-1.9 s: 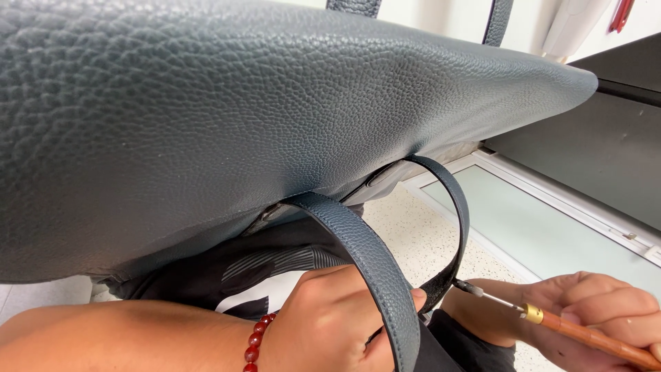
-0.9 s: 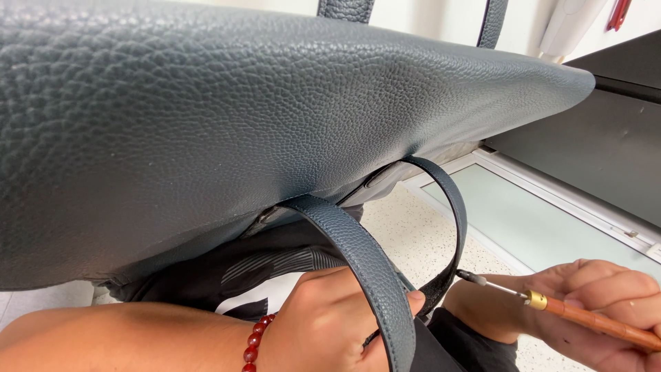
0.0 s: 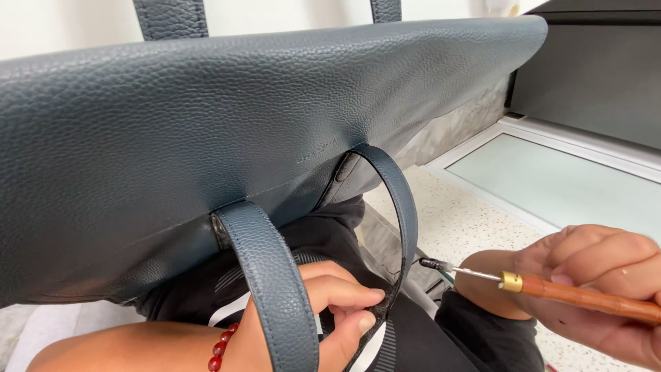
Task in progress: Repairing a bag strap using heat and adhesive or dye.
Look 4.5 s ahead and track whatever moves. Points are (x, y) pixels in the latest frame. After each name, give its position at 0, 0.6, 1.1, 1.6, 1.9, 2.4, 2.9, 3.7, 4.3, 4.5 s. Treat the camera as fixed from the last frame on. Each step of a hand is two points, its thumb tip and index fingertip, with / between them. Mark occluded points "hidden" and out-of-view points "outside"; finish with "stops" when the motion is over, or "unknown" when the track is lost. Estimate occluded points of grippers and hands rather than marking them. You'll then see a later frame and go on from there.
wood-handled edge paint applicator: (539, 287) (525, 296) (555, 303) (571, 300) (569, 307) (573, 290) (567, 294) (574, 265) (580, 279) (582, 278)
blue-gray leather tote bag: (253, 145) (249, 144) (227, 146) (222, 157) (225, 157) (221, 159) stops
left hand: (368, 319)/(371, 298) (371, 311)/(372, 297) (347, 317)/(361, 289) (333, 325)/(321, 317) (330, 328)/(313, 324) (331, 328)/(313, 326) (329, 330)/(310, 330) (333, 337)/(312, 333) (339, 333)/(312, 337) (344, 326)/(315, 332)
right hand: (607, 293)/(595, 295) (635, 333)/(580, 300) (640, 314)/(619, 310) outside/(636, 304) outside/(647, 278) outside/(637, 293) outside/(630, 294) outside/(637, 278) outside/(640, 278) outside/(642, 280)

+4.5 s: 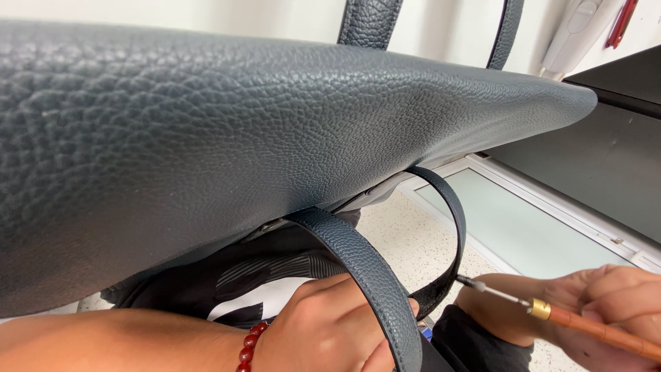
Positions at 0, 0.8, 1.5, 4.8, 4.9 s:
left hand: (393, 332)/(371, 334) (394, 337)/(371, 338) (382, 342)/(359, 343) (379, 348)/(376, 329) (377, 346)/(378, 330)

